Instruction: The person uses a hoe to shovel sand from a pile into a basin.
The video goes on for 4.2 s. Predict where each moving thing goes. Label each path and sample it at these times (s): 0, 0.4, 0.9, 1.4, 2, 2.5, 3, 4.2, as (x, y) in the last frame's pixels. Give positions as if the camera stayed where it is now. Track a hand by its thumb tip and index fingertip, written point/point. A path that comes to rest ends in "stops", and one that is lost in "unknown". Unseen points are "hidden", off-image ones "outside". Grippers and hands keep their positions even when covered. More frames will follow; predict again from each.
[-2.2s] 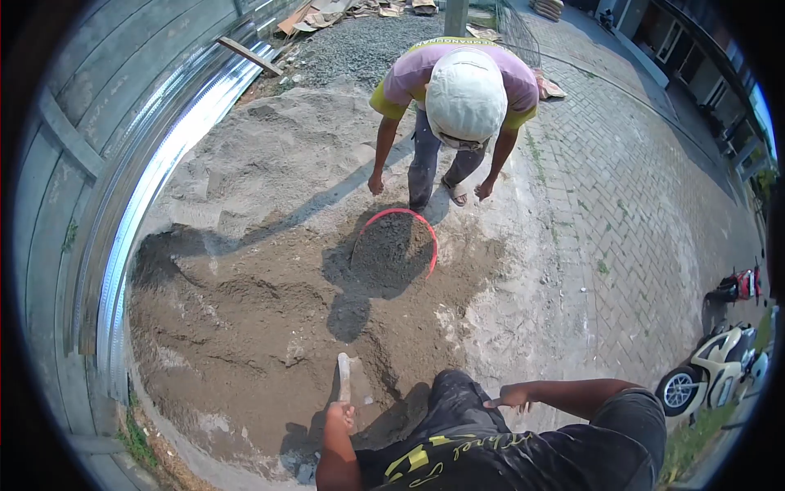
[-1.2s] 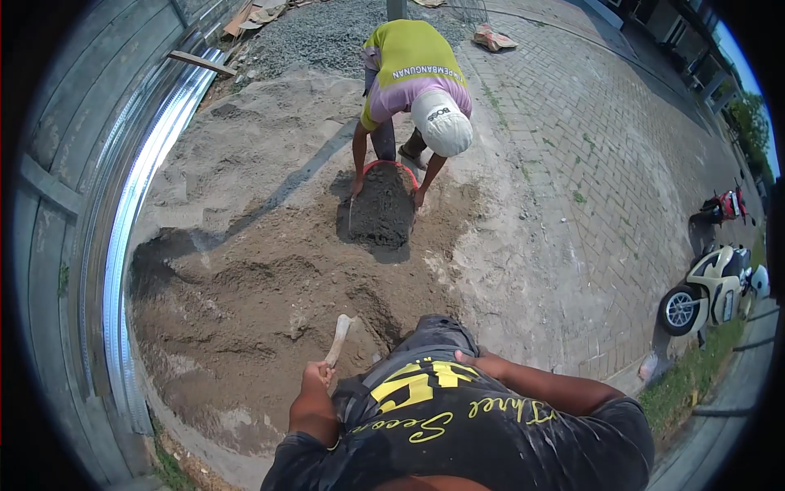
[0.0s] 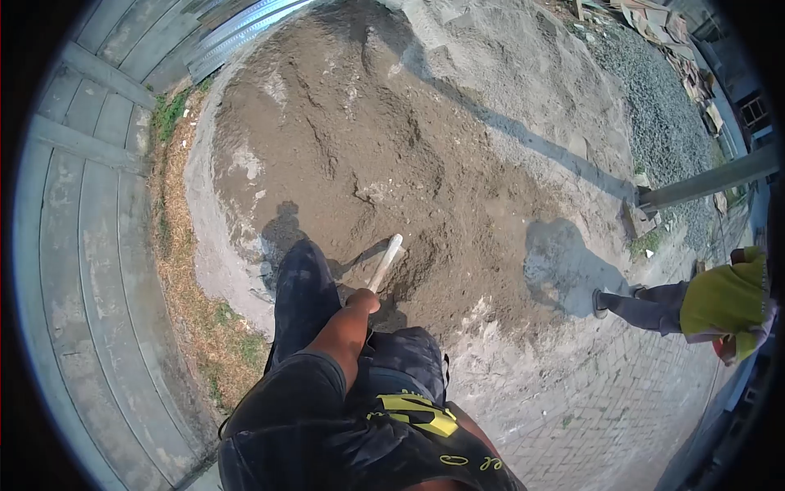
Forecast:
hoe with wooden handle: (384, 265) (377, 264) (358, 216) (314, 10) (338, 112) (363, 169) (307, 47) (369, 184)
left hand: (371, 303)/(366, 303) (369, 310)/(367, 313) (356, 295)/(351, 292) (310, 31)/(310, 31) (357, 146)/(358, 154) (364, 237)/(362, 240) (323, 115)/(320, 113) (369, 258)/(367, 258)
right hand: (426, 424)/(434, 405) (408, 309)/(415, 316) (347, 244)/(352, 245) outside (340, 137)/(350, 117) (349, 197)/(352, 203) (291, 76)/(301, 69) (356, 234)/(367, 229)

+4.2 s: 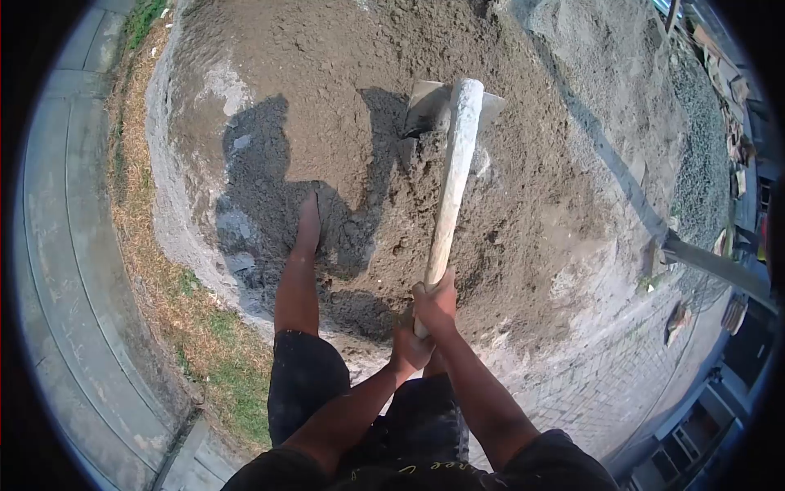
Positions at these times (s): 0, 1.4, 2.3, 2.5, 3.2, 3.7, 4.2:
hoe with wooden handle: (453, 190) (472, 254) (454, 253) (451, 249) (430, 232) (588, 76) (451, 215)
left hand: (438, 326)/(432, 320) (454, 298)/(439, 293) (434, 306)/(425, 300) (421, 326)/(417, 320) (394, 354)/(382, 339) (567, 161)/(554, 133) (456, 323)/(448, 326)
right hand: (421, 280)/(438, 270) outside outside (521, 477)/(524, 468) (400, 265)/(403, 272) (609, 4)/(599, 8) (428, 239)/(435, 235)

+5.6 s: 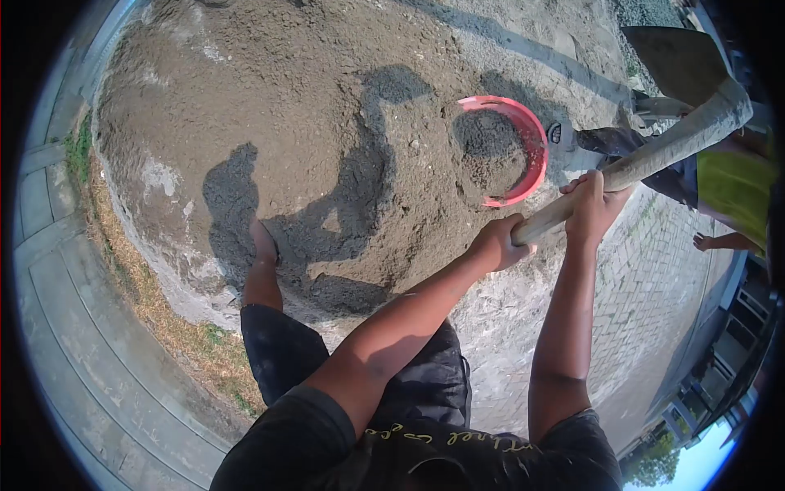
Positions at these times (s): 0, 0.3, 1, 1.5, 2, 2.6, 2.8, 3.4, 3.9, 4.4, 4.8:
hoe with wooden handle: (650, 160) (445, 149) (506, 208) (611, 179) (361, 251) (428, 276) (505, 283) (672, 183) (365, 266) (442, 309) (537, 246)
left hand: (521, 247)/(516, 231) (415, 258)/(405, 257) (534, 347)/(519, 322) (462, 246)/(464, 226) (371, 330)/(367, 335) (483, 396)/(472, 392) (445, 450)/(449, 420) (494, 302)/(484, 283) (375, 346)/(370, 351) (408, 449)/(409, 422) (390, 356)/(396, 326)
right hand: (586, 171)/(602, 168) (417, 181)/(430, 182) (487, 215)/(487, 216) (539, 185)/(553, 182) (361, 273)/(367, 271) (427, 285)/(429, 289) (467, 308)/(479, 301) (572, 239)/(596, 229) (353, 290)/(363, 287) (411, 320)/(411, 323) (449, 295)/(461, 285)

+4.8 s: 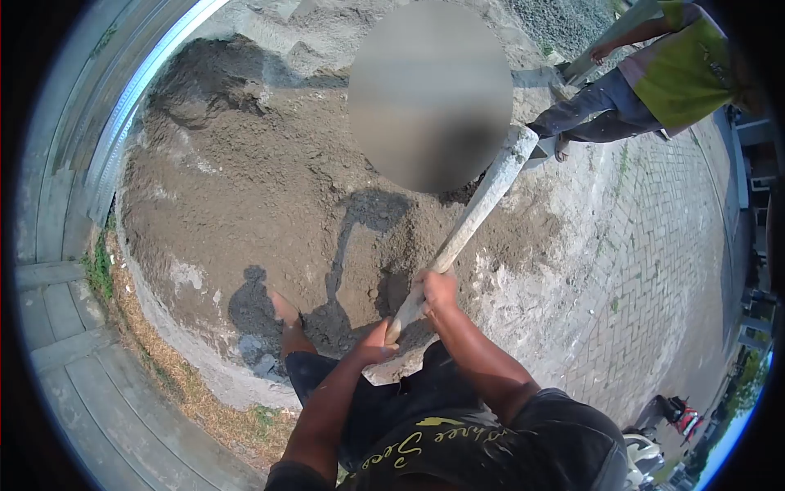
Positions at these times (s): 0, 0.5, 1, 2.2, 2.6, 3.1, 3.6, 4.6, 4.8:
hoe with wooden handle: (476, 215) (414, 176) (346, 273) (334, 262) (337, 261) (337, 260) (336, 259) (344, 262) (344, 260)
left hand: (399, 349)/(398, 323) (410, 351)/(401, 350) (362, 283)/(357, 285) (329, 275)/(331, 277) (336, 276)/(335, 275) (335, 275)/(334, 275) (335, 276)/(334, 275) (342, 277)/(339, 277) (342, 275)/(339, 275)
right hand: (419, 274)/(427, 265) (390, 294)/(404, 273) (548, 380)/(552, 383) (529, 405)/(520, 406) (533, 404)/(521, 406) (538, 407)/(524, 412) (535, 399)/(527, 399) (544, 400)/(526, 415) (538, 397)/(525, 410)

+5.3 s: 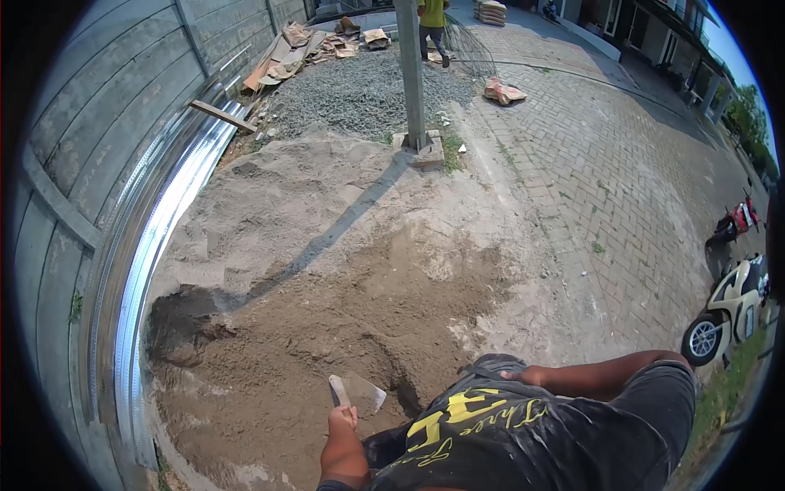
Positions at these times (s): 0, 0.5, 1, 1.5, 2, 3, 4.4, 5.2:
left hand: (345, 405)/(346, 406) (345, 404)/(346, 405) (339, 407)/(339, 408) (335, 409)/(333, 414) (328, 409)/(330, 413) (322, 414)/(325, 413) (327, 423)/(326, 424) (358, 420)/(354, 423)
right hand: (500, 375)/(509, 390) (497, 376)/(508, 387) (494, 382)/(502, 390) (495, 388)/(506, 393) (497, 383)/(510, 389) (487, 365)/(505, 377) (485, 371)/(507, 382) (488, 375)/(508, 385)

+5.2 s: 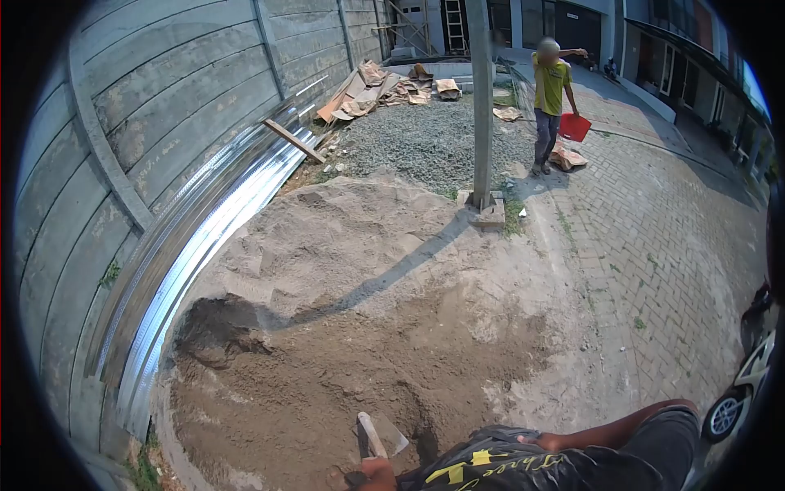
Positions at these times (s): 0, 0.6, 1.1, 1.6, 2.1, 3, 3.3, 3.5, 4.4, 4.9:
hoe with wooden handle: (373, 438) (380, 434) (401, 446) (295, 413) (292, 450) (315, 405) (334, 405) (304, 375) (384, 430) (430, 441)
left hand: (376, 460)/(372, 461) (402, 454)/(398, 457) (436, 483)/(428, 487) (359, 462)/(356, 464) (346, 458)/(349, 459) (356, 433)/(361, 437) (387, 452)/(391, 453) (352, 422)/(355, 424) (401, 455)/(405, 459) (426, 457)/(427, 462)
right hand: (517, 439)/(532, 451) (524, 457)/(535, 465) (409, 456)/(422, 454) (299, 447)/(300, 440) (304, 459)/(307, 452) (325, 415)/(328, 409) (338, 431)/(339, 422) (302, 398)/(304, 390) (389, 444)/(393, 446) (416, 440)/(416, 444)

